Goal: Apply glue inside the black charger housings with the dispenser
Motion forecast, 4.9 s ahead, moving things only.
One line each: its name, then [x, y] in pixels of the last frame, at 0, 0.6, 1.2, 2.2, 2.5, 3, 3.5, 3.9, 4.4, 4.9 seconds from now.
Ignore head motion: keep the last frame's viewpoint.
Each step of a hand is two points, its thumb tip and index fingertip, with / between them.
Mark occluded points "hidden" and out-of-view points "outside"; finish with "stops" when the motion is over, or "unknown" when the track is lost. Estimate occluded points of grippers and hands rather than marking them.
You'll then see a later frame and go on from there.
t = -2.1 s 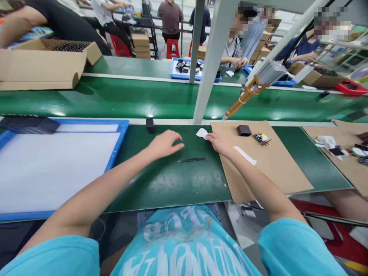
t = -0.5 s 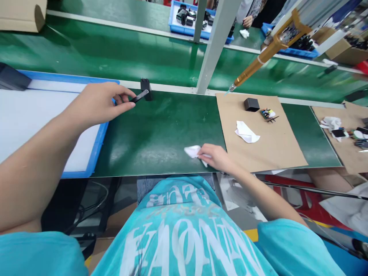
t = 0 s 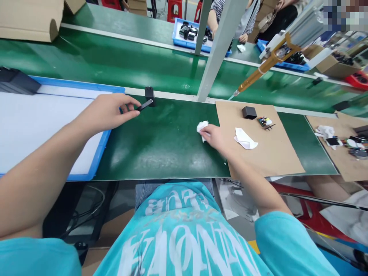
black tweezers: [140, 108] [140, 113] [137, 116] [139, 118] [135, 113] [157, 123] [165, 115] [165, 119] [153, 109] [155, 111]
white wiping cloth: [202, 129] [180, 127] [180, 127] [175, 119] [168, 121] [166, 123] [167, 135] [166, 142] [181, 140] [171, 163]
left hand: [137, 112]/[139, 108] [138, 118]/[141, 113] [136, 121]/[139, 116] [137, 124]/[141, 118] [137, 121]/[139, 116] [160, 122]/[156, 116] [168, 121]/[162, 115] [170, 120]/[163, 116] [155, 106]/[147, 102] [158, 109]/[150, 105]
right hand: [206, 130]/[204, 130] [186, 127]/[185, 129] [185, 131]/[185, 131] [178, 124]/[178, 125] [169, 124]/[169, 127] [169, 119]/[167, 122] [165, 125]/[167, 121] [168, 137]/[170, 135] [188, 128]/[185, 128] [179, 169]/[172, 163]

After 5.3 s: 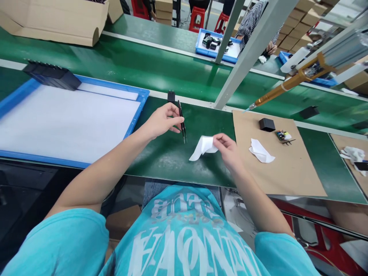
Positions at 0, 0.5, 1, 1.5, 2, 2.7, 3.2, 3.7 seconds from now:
black tweezers: [182, 121] [193, 123] [185, 111] [195, 130] [193, 125] [188, 120] [127, 110] outside
white wiping cloth: [203, 146] [191, 147] [187, 162] [197, 123] [195, 144] [190, 125] [225, 118] [125, 227]
left hand: [185, 119]/[178, 115] [196, 122]/[191, 114] [187, 112]/[183, 104] [198, 122]/[194, 117] [195, 123]/[188, 121] [194, 122]/[188, 120] [128, 109]/[120, 106] outside
right hand: [211, 140]/[210, 142] [198, 136]/[197, 137] [194, 162]/[193, 157] [200, 124]/[197, 122] [194, 143]/[195, 149] [189, 130]/[186, 133] [228, 131]/[221, 125] [124, 213]/[130, 214]

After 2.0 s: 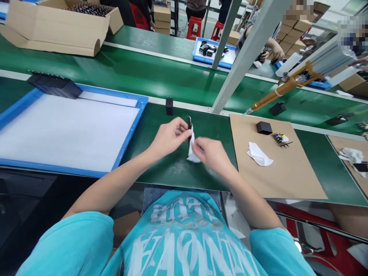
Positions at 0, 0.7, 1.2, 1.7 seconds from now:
black tweezers: [190, 130] [186, 125] [126, 117] outside
white wiping cloth: [193, 149] [187, 130] [223, 122] [124, 235]
left hand: [192, 129]/[185, 127] [190, 128]/[185, 126] [127, 117]/[119, 114] outside
right hand: [192, 148]/[193, 154] [186, 136]/[184, 138] [226, 135]/[219, 129] [123, 221]/[129, 221]

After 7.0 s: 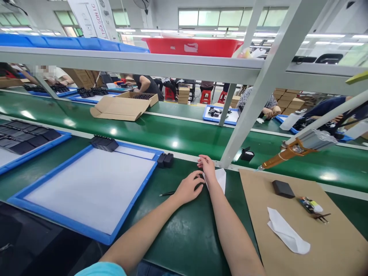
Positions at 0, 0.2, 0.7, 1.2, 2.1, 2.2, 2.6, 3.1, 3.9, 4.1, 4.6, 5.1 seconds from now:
black charger with white label: [247, 155] [247, 155] [247, 155] [225, 149] [210, 146] [205, 145] [184, 156] [175, 161] stops
left hand: [202, 185]/[206, 183] [200, 185]/[204, 182] [201, 189]/[206, 186] [201, 188]/[206, 185] [201, 189]/[206, 185] [202, 188]/[206, 184] [204, 193]/[209, 189] [205, 193]/[209, 192] stops

